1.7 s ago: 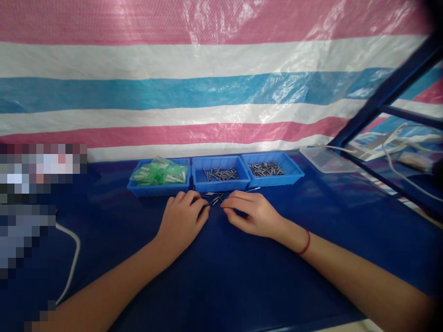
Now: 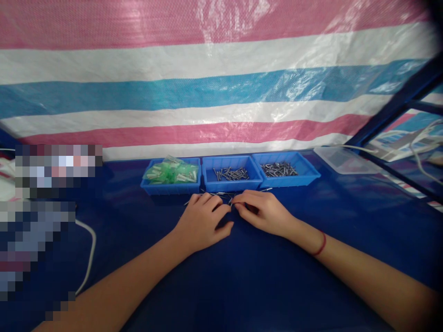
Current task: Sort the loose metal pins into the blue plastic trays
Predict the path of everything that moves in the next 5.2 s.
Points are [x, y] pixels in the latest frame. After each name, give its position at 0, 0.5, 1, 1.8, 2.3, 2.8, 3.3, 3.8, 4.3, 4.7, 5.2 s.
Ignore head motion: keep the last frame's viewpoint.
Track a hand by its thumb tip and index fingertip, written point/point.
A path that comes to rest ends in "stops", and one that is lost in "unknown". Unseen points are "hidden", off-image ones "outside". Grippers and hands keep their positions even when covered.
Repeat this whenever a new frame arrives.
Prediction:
metal pin: hidden hidden [233, 210] [233, 206] [229, 205] [236, 191] [311, 155] hidden hidden hidden hidden
metal pin: hidden hidden hidden hidden hidden hidden hidden hidden [205, 227] [232, 205] [224, 207]
left hand: [231, 223]/[228, 215] [230, 216]/[231, 211] [230, 213]/[231, 213] [230, 215]/[230, 210] [228, 211]/[228, 209] [225, 211]/[222, 205] [227, 216]/[230, 209] [182, 247]/[175, 231] [203, 224]/[202, 228] [229, 205]/[227, 208] [222, 208]/[223, 208]
right hand: [239, 208]/[232, 207] [239, 208]/[232, 208] [235, 215]/[230, 215] [240, 208]/[236, 208] [239, 207]/[233, 209] [249, 195]/[246, 201] [304, 159]/[310, 163] [258, 184]/[259, 190] [241, 208]/[242, 214] [238, 212]/[235, 210] [227, 215]/[225, 220]

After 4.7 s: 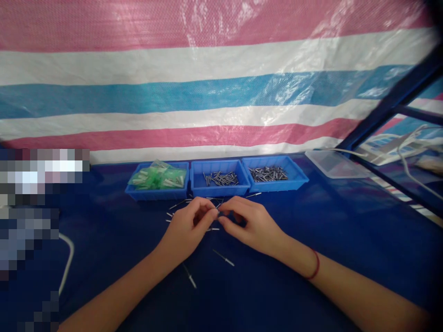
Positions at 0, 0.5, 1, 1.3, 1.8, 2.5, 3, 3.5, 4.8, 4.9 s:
metal pin: [217, 212] [209, 215] [212, 213] [243, 176] hidden hidden hidden hidden hidden hidden
metal pin: [254, 195] [254, 195] [254, 195] [254, 195] [254, 195] [250, 199] [244, 200] [224, 207] [197, 210] [199, 208]
pile of loose metal pins: [204, 207] [204, 207] [204, 207] [204, 207] [204, 207] [211, 208] [208, 212] [207, 223] [198, 231] [198, 231]
left hand: [215, 213]/[213, 216] [206, 216]/[208, 216] [206, 215]/[210, 213] [201, 235]/[202, 206] [194, 239]/[182, 206] [221, 231]/[218, 209] [243, 231]/[241, 208] [218, 229]/[213, 207] [202, 216]/[201, 216] [201, 215]/[199, 216]
right hand: [223, 220]/[220, 218] [211, 224]/[210, 228] [214, 219]/[214, 219] [255, 182]/[253, 187] [260, 189]/[262, 196] [255, 203]/[251, 202] [251, 207]/[251, 209] [227, 210]/[229, 217] [199, 213]/[194, 213] [202, 211]/[196, 213]

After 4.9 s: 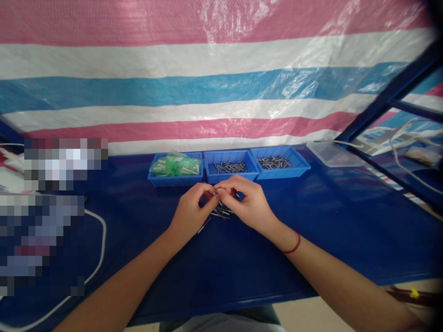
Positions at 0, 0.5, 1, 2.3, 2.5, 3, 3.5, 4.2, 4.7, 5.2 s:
metal pin: [216, 189] [226, 170] [306, 147] hidden hidden hidden hidden hidden hidden hidden
metal pin: hidden hidden [205, 214] [218, 194] [219, 196] [219, 196] [212, 193] [306, 150] hidden hidden
metal pin: hidden hidden hidden [241, 237] [241, 237] [241, 237] [241, 237] [241, 237] [248, 226] [235, 201]
pile of loose metal pins: [220, 210] [220, 210] [220, 210] [220, 210] [220, 210] [220, 210] [220, 210] [220, 210] [220, 210] [223, 198]
left hand: [218, 195]/[215, 196] [213, 193]/[210, 181] [213, 214]/[206, 213] [221, 200]/[218, 204] [221, 200]/[218, 204] [218, 201]/[215, 202] [214, 197]/[209, 194] [193, 210]/[187, 193] [199, 210]/[194, 195] [212, 206]/[212, 206]
right hand: [221, 191]/[216, 192] [240, 172]/[237, 179] [299, 151]/[301, 155] [222, 196]/[221, 197] [223, 198]/[223, 200] [225, 197]/[224, 198] [224, 191]/[224, 196] [301, 155]/[301, 157] [256, 239]/[257, 230] [240, 201]/[236, 201]

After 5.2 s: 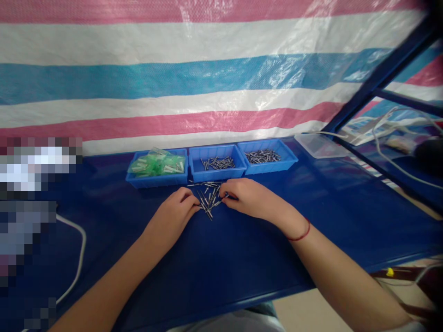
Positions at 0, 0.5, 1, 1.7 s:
right hand: [227, 200]/[223, 201] [215, 197]/[205, 191] [209, 201]/[204, 198] [217, 191]/[213, 190]

